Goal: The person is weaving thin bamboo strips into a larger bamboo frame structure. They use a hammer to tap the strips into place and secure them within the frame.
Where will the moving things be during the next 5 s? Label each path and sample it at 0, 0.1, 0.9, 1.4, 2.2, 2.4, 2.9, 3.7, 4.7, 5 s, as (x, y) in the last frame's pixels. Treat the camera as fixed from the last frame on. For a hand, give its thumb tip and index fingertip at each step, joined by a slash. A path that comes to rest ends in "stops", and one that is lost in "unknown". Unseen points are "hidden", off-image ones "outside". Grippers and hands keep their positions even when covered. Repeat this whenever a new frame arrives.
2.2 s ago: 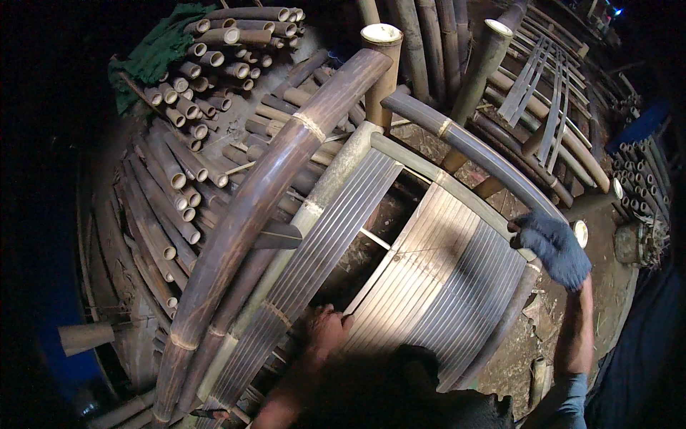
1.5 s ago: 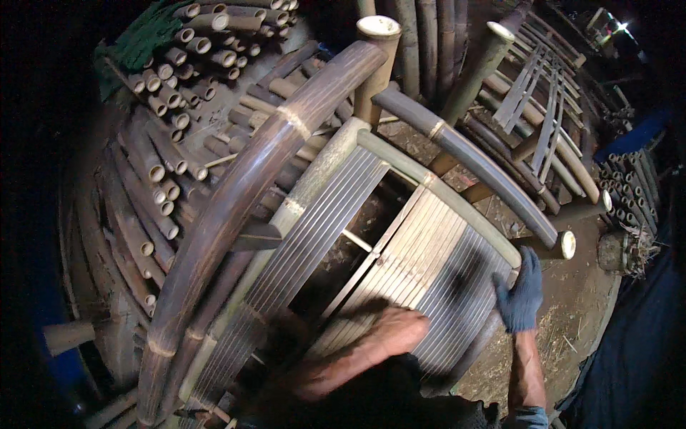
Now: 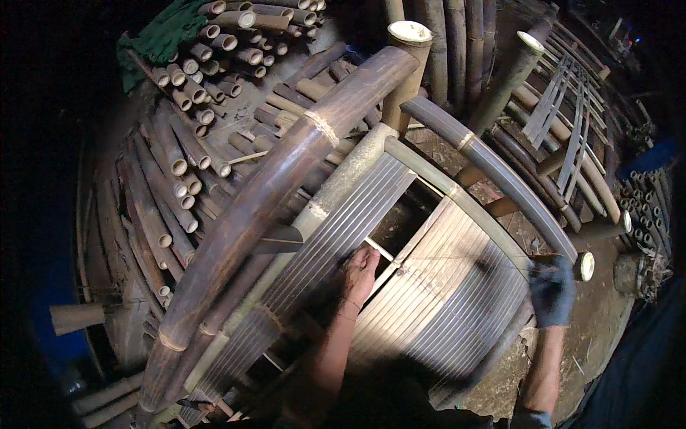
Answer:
thin binding cord: (461, 258) (474, 268) (405, 266) (425, 257) (433, 271) (433, 271) hidden hidden hidden hidden
thin binding cord: hidden hidden hidden hidden hidden hidden hidden (296, 367) (286, 382) (295, 393)
left hand: (377, 250)/(376, 248) (379, 256)/(375, 259) (395, 270)/(387, 264) (394, 269)/(389, 268) (342, 338)/(347, 325) (302, 374)/(311, 365) (313, 378)/(312, 376) (287, 352)/(292, 345) (286, 384)/(287, 379) (295, 394)/(294, 388)
right hand: (558, 262)/(556, 263) (582, 276)/(578, 279) (413, 271)/(420, 269) (453, 228)/(449, 243) (489, 298)/(482, 294) (534, 314)/(545, 307) (398, 369)/(410, 353) (300, 347)/(301, 344) (291, 391)/(284, 377) (294, 395)/(298, 391)

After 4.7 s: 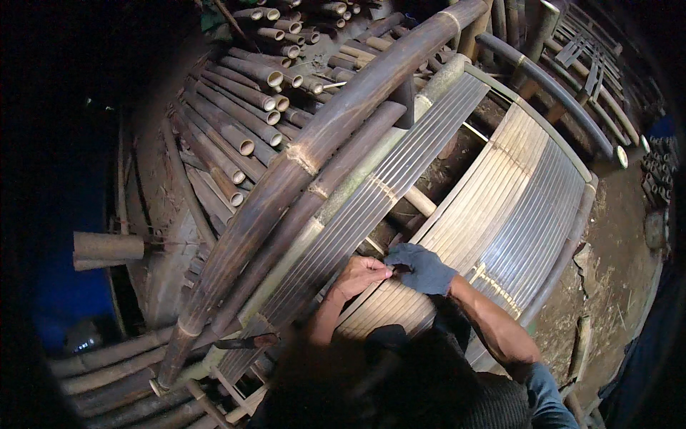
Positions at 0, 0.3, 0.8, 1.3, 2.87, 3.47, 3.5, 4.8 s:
thin binding cord: (390, 270) (402, 282) (413, 284) (493, 269) (404, 254) (427, 257) (428, 255) (410, 279)
left hand: (389, 274)/(388, 272) (399, 286)/(397, 281) (411, 286)/(410, 283) (377, 253)/(372, 251) (396, 270)/(395, 271) (387, 270)/(386, 264) (383, 271)/(382, 265) (356, 329)/(355, 318)
right hand: (399, 277)/(392, 259) (406, 277)/(406, 277) (424, 277)/(418, 273) (636, 286)/(637, 275) (426, 248)/(433, 253) (440, 291)/(441, 289) (441, 290)/(443, 287) (363, 338)/(368, 327)

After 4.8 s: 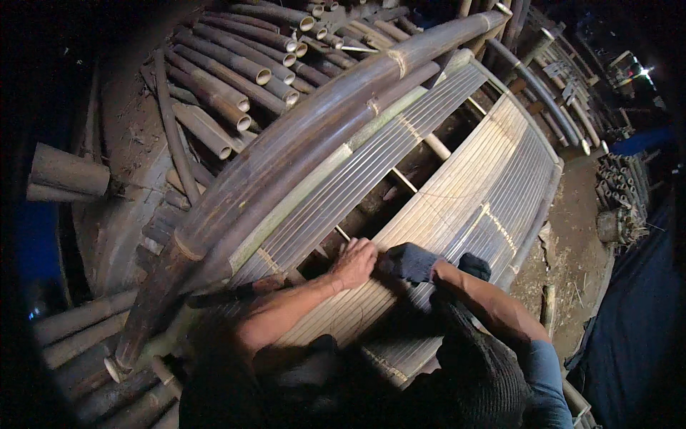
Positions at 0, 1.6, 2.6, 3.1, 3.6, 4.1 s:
thin binding cord: (377, 263) (439, 255) (449, 261) (440, 226) (493, 222) (391, 263)
left hand: (376, 263)/(374, 252) (392, 267)/(382, 245) (564, 290)/(551, 287) (506, 174)/(495, 175) (489, 160)/(480, 158) (351, 240)/(347, 243)
right hand: (385, 271)/(385, 262) (571, 259)/(568, 253) (600, 260)/(604, 257) (411, 251)/(417, 234) (531, 291)/(535, 287) (497, 243)/(501, 218)

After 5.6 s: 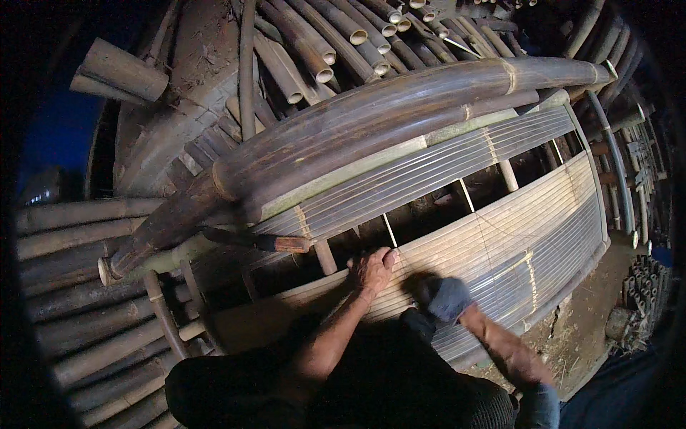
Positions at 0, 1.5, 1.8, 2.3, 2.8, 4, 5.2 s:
thin binding cord: hidden hidden hidden (277, 303) (286, 273) (269, 324) (269, 300)
left hand: (395, 252)/(387, 250) (260, 317)/(269, 313) (267, 309)/(269, 304) (268, 308)/(267, 301) (252, 289)/(257, 281) (258, 291)/(261, 291) (266, 300)/(266, 291)
right hand: (419, 290)/(424, 288) (408, 307)/(408, 291) (313, 321)/(314, 303) (296, 317)/(295, 303) (334, 254)/(342, 252) (321, 372)/(321, 363) (278, 309)/(283, 301)

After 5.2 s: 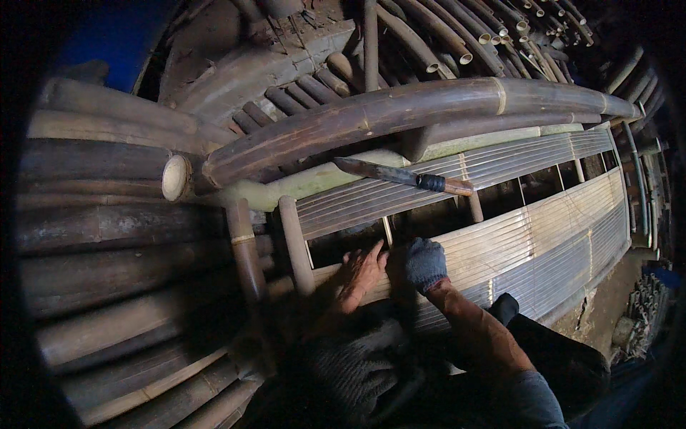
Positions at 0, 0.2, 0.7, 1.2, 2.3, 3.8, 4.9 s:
thin binding cord: (393, 252) (392, 256) (410, 248) hidden hidden (382, 245) (454, 268)
left hand: (387, 254)/(381, 246) (385, 255)/(383, 245) (385, 257)/(381, 251) (384, 258)/(380, 250) (367, 252)/(361, 246) (374, 244)/(371, 238) (377, 250)/(372, 248)
right hand: (407, 261)/(411, 254) (401, 276)/(395, 268) (430, 242)/(430, 242) (427, 297)/(429, 293) (491, 214)/(493, 216) (384, 236)/(383, 233) (538, 305)/(539, 293)

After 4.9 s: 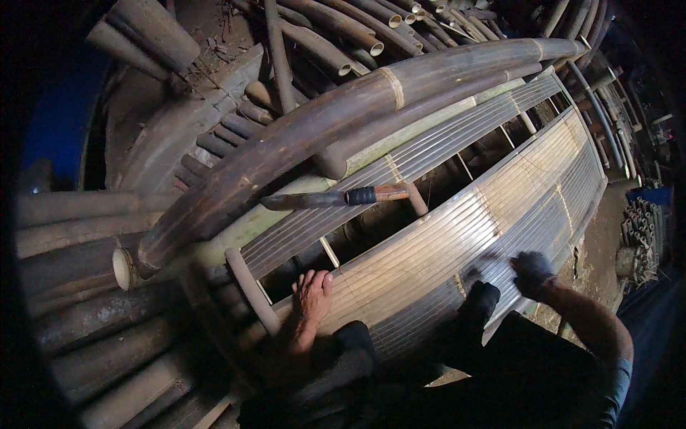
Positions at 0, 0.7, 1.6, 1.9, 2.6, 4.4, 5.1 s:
thin binding cord: (418, 268) (343, 269) (358, 255) (343, 293) hidden hidden hidden
long dark bamboo strip: (434, 212) (451, 207) (455, 203) (453, 207) (435, 206) stops
left hand: (330, 276)/(326, 274) (337, 272)/(337, 265) (341, 273)/(339, 268) (340, 273)/(339, 267) (401, 315)/(407, 300) (265, 355)/(262, 356) (216, 351)/(211, 350)
right hand: (518, 282)/(516, 268) (360, 279)/(362, 270) (375, 246)/(374, 241) (360, 319)/(365, 318) (450, 214)/(442, 211) (318, 305)/(312, 301) (530, 212)/(532, 202)

